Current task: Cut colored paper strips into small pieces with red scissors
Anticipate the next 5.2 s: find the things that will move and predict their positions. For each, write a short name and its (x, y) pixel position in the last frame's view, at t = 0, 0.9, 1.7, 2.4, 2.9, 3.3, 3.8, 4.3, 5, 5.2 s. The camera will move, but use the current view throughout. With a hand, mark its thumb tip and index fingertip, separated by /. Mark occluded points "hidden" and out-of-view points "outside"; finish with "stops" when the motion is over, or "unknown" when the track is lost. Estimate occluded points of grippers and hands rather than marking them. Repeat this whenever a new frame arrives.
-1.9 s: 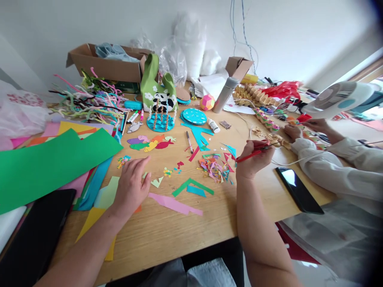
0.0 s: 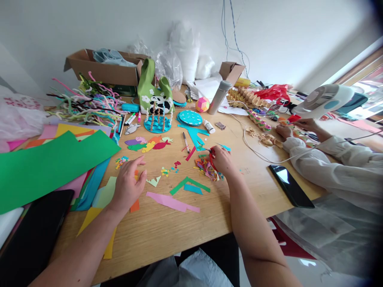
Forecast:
red scissors: (212, 159) (217, 157) (223, 159) (233, 147) (181, 167) (181, 158) (180, 164) (173, 180) (171, 182) (170, 182)
orange paper scrap: hidden hidden hidden (209, 152) (164, 186) (161, 171) (159, 170) (156, 164) (157, 169) (157, 172)
small yellow paper scrap: hidden hidden hidden hidden (150, 198) (152, 209) stops
left hand: (144, 170)/(146, 156) (137, 165)/(134, 153) (127, 159)/(120, 150) (142, 161)/(139, 153) (167, 179)/(166, 184) (162, 167)/(163, 169) (162, 171)/(161, 175) (158, 166)/(158, 170) stops
right hand: (212, 155)/(210, 153) (215, 154)/(214, 153) (213, 157)/(218, 157) (216, 150)/(220, 149) (166, 184)/(174, 175) (166, 158)/(171, 163) (166, 164)/(172, 167) (156, 184)/(168, 186) (155, 185)/(166, 190) (154, 185)/(164, 191)

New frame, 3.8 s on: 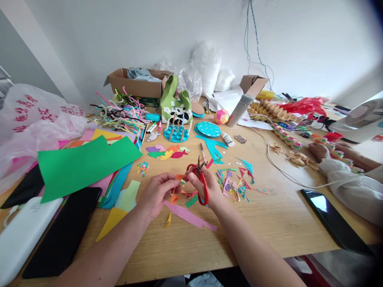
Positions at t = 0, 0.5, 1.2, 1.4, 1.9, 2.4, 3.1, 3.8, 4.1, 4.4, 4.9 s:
red scissors: (199, 177) (190, 192) stops
orange paper scrap: (178, 180) (175, 174) (176, 179) (176, 182) (176, 186) (176, 192) (175, 196) (174, 199) (172, 199) (169, 198) (166, 198)
left hand: (180, 181)/(179, 185) (177, 176)/(177, 180) (176, 176)/(175, 178) (176, 177)/(174, 179) (177, 178)/(174, 181) (177, 179)/(175, 182) (179, 181)/(176, 183) stops
right hand: (186, 175)/(190, 178) (175, 193)/(185, 197) (173, 194)/(182, 202) (172, 194)/(180, 202) (173, 189)/(179, 203) (173, 189)/(181, 203) (173, 193)/(180, 201) (174, 192)/(181, 201) (174, 193)/(183, 201) (174, 194)/(181, 201) (175, 195)/(186, 204)

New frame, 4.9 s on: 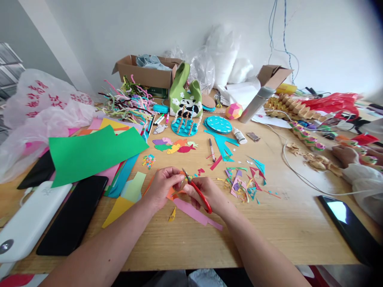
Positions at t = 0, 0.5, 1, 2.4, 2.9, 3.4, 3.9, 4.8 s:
orange paper scrap: (172, 192) (171, 190) (175, 177) (178, 173) (181, 169) (177, 170) stops

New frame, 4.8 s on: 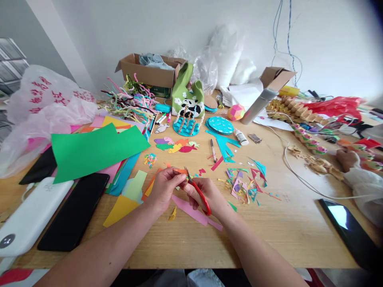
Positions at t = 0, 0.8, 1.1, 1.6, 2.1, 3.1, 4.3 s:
orange paper scrap: (178, 171) (175, 166) (179, 164) (180, 164) (180, 163) (187, 166) (194, 167)

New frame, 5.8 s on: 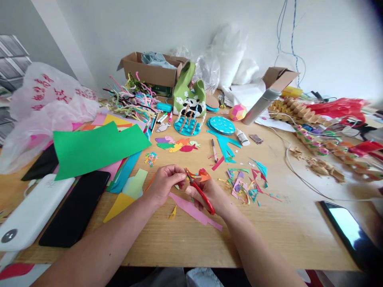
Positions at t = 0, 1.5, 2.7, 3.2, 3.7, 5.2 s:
red scissors: (199, 191) (200, 192) (208, 181) (207, 178) (206, 177) (200, 183)
orange paper scrap: (200, 177) (198, 174) (195, 170) (193, 172) (192, 171) (181, 171)
left hand: (186, 176)/(184, 178) (186, 175)/(185, 178) (191, 182)/(191, 184) (184, 179)/(189, 174) (186, 178)/(189, 178) (192, 174)/(188, 177)
right hand: (182, 193)/(193, 198) (182, 193)/(196, 202) (191, 176)/(203, 186) (203, 169)/(205, 169) (203, 167)/(205, 168) (202, 182)/(193, 184)

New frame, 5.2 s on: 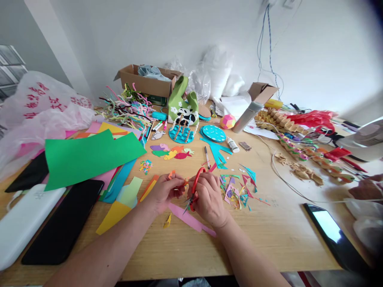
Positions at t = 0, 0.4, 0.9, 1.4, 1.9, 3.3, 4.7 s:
left hand: (186, 181)/(182, 184) (180, 173)/(179, 173) (179, 173)/(179, 174) (182, 175)/(181, 178) (183, 175)/(181, 178) (183, 178)/(181, 180) (184, 180)/(180, 184)
right hand: (195, 188)/(187, 190) (183, 187)/(190, 192) (175, 193)/(188, 199) stops

